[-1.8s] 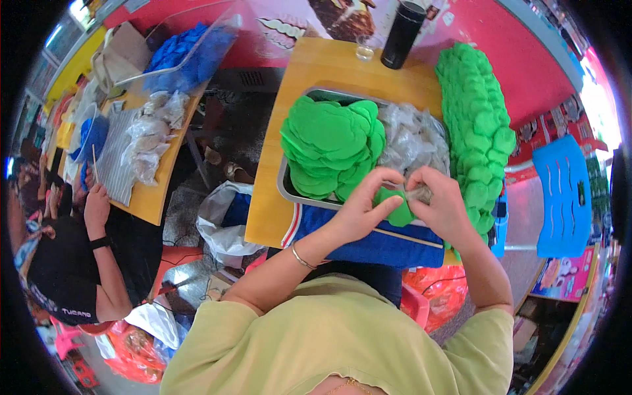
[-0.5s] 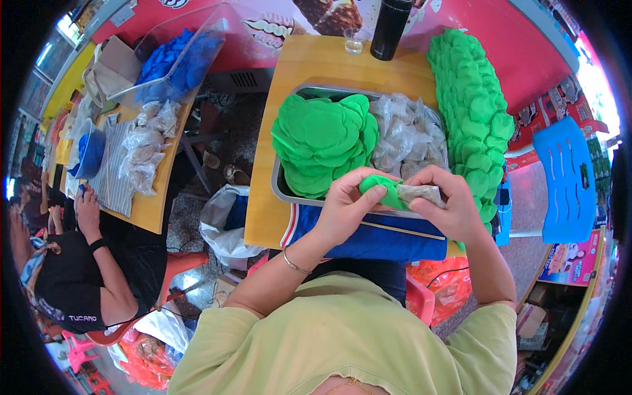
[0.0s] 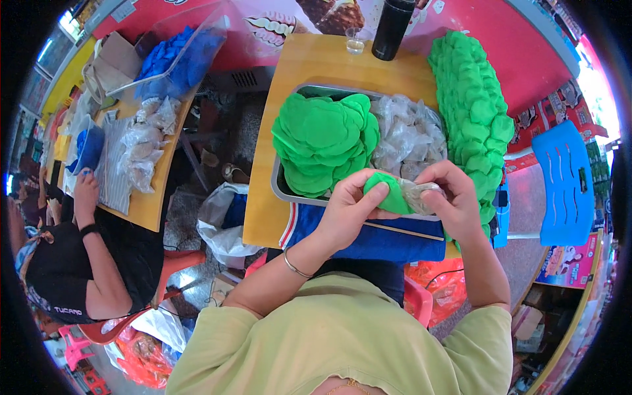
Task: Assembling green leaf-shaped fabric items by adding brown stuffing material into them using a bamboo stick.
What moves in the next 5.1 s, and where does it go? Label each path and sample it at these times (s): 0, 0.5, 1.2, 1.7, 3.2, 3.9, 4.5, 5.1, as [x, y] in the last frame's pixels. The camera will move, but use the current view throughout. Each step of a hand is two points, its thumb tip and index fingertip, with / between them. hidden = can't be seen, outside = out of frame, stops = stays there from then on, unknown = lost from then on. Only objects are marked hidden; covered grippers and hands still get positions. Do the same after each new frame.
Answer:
green leaf-shaped fabric pouch: [387, 194] [389, 193] [386, 193] [390, 187] [378, 190] [392, 172] [379, 200] [366, 196]
clear packet of brown stuffing: hidden hidden hidden hidden [396, 176] [400, 177] [388, 187] [370, 188]
left hand: [388, 182]/[398, 179] [387, 179]/[400, 176] [396, 188]/[393, 159] [393, 189]/[389, 171] [380, 187]/[383, 179] [386, 194]/[391, 188] [373, 196]/[385, 180] [359, 194]/[362, 186]
right hand: [421, 195]/[422, 177] [414, 194]/[415, 184] [407, 193]/[405, 187] [402, 195]/[404, 179] [394, 177]/[403, 166] [399, 180]/[407, 166] [390, 192]/[396, 181] [378, 190]/[379, 180]

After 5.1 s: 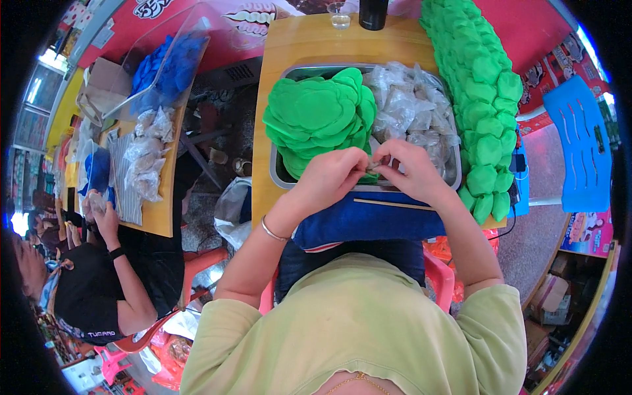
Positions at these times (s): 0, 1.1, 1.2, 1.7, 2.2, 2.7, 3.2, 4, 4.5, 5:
green leaf-shaped fabric pouch: [369, 175] [373, 191] [375, 208] [370, 222] [373, 222] [367, 204] [369, 195] [364, 189] [365, 189] [379, 173]
clear packet of brown stuffing: [373, 166] [367, 188] [370, 209] hidden hidden hidden hidden hidden hidden hidden
left hand: [363, 173]/[364, 165] [354, 197]/[360, 187] [356, 219]/[363, 208] [354, 230]/[359, 221] [365, 227]/[370, 219] [369, 212]/[372, 189] [365, 203]/[367, 172] [357, 191]/[358, 168] [359, 183]/[361, 171] [372, 174]/[372, 154]
right hand: [382, 167]/[382, 156] [393, 188]/[391, 181] [395, 205]/[394, 200] [392, 227]/[390, 220] [382, 230]/[386, 220] [382, 221]/[396, 210] [383, 209]/[392, 196] [375, 212]/[378, 188] [383, 210]/[389, 196] [396, 164]/[405, 166]

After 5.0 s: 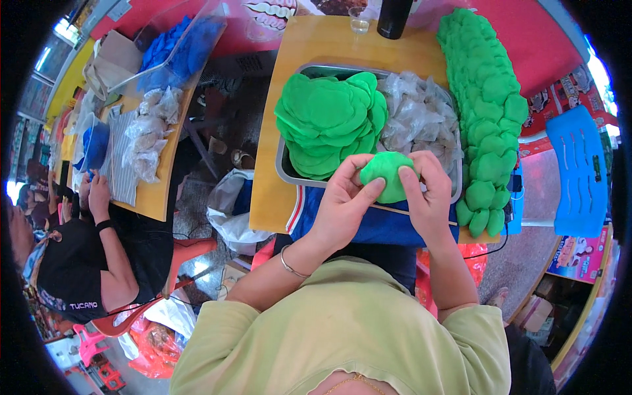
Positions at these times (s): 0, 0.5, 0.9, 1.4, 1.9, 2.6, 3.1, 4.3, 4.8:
green leaf-shaped fabric pouch: [387, 176] [484, 204] [396, 175] [394, 164] [391, 171] [406, 176] [416, 180] [407, 220] [455, 226]
left hand: [381, 175]/[382, 156] [325, 140]/[395, 134] [339, 137]/[410, 141] [383, 163]/[394, 142] [384, 169]/[392, 150] [408, 176]/[410, 161] [412, 175]/[419, 164] [403, 203]/[412, 202] [408, 232]/[419, 229]
right hand: [404, 169]/[412, 172] [452, 168]/[452, 172] [404, 159]/[422, 167] [414, 161]/[419, 158] [408, 178]/[417, 166] [421, 192]/[433, 185] [429, 200]/[438, 189] [416, 221]/[425, 215] [462, 218]/[465, 214]

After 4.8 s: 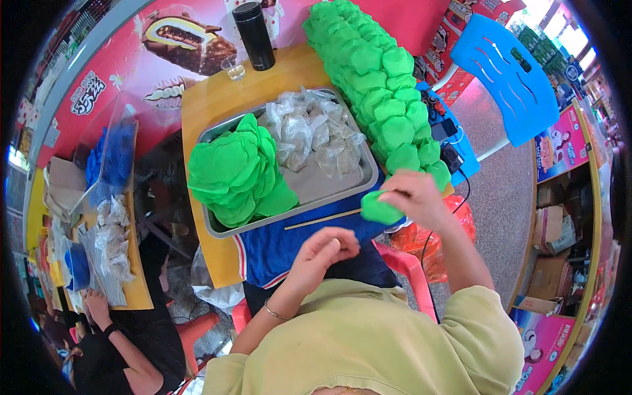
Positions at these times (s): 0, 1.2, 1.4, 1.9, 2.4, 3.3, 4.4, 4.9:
green leaf-shaped fabric pouch: [381, 207] [379, 82] [380, 83] hidden hidden hidden hidden hidden
green leaf-shaped fabric pouch: hidden hidden hidden hidden hidden hidden [284, 219] [307, 212]
left hand: [336, 237]/[348, 228] [299, 275]/[315, 273] [301, 274]/[317, 272] [310, 268]/[322, 265] [318, 299]/[326, 285] [223, 243]/[227, 229] [273, 215]/[276, 199] [240, 192]/[227, 177]
right hand: [384, 198]/[386, 191] [380, 71]/[384, 68] [380, 71]/[385, 68] [466, 28]/[478, 16] [336, 107]/[332, 102] [243, 176]/[243, 167] [299, 196]/[300, 193] [320, 181]/[320, 176]

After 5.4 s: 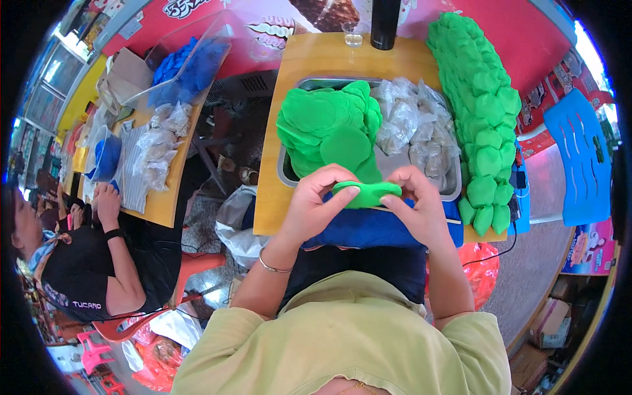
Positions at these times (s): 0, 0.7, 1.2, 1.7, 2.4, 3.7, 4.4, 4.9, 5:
green leaf-shaped fabric pouch: [366, 194] [381, 185] [372, 185] [367, 184] [364, 168] [369, 171] [371, 175] [364, 183] [367, 187]
left hand: [358, 189]/[360, 182] [379, 211]/[363, 197] [375, 201]/[365, 194] [371, 197]/[362, 190] [364, 184]/[360, 177] [368, 186]/[363, 180] [376, 188]/[377, 178] [365, 184]/[359, 180] [365, 182]/[362, 176]
right hand: [388, 194]/[394, 181] [394, 193]/[397, 181] [374, 208]/[383, 196] [380, 195]/[380, 192] [372, 192]/[372, 186] [379, 189]/[382, 183] [384, 187]/[386, 175] [380, 190]/[380, 184] [378, 192]/[379, 186]

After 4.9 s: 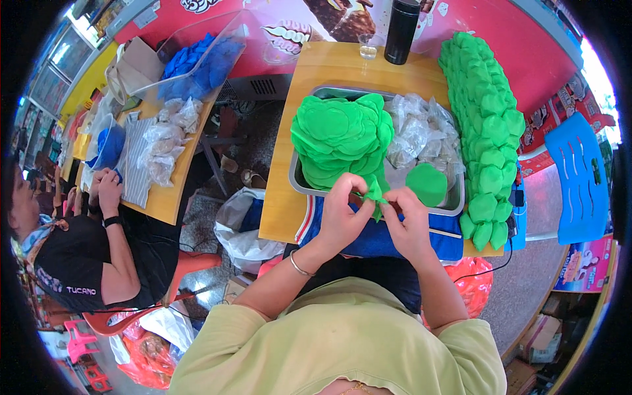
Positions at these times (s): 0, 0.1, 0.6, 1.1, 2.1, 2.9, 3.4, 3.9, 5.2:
green leaf-shaped fabric pouch: [374, 195] [377, 199] [383, 196] [387, 202] [372, 189] [375, 191] [380, 205] [383, 209] [377, 199]
left hand: [376, 196]/[370, 192] [376, 194]/[374, 187] [383, 201]/[382, 194] [393, 213]/[389, 210] [373, 191]/[374, 187] [376, 198]/[375, 195] [372, 197]/[373, 193] [370, 205]/[388, 171] [382, 199]/[375, 173]
right hand: [389, 202]/[389, 196] [387, 204]/[389, 198] [397, 198]/[399, 189] [395, 200]/[394, 189] [387, 191]/[389, 180] [389, 188]/[387, 184] [396, 199]/[390, 204] [394, 202]/[387, 202] [391, 206]/[392, 204]

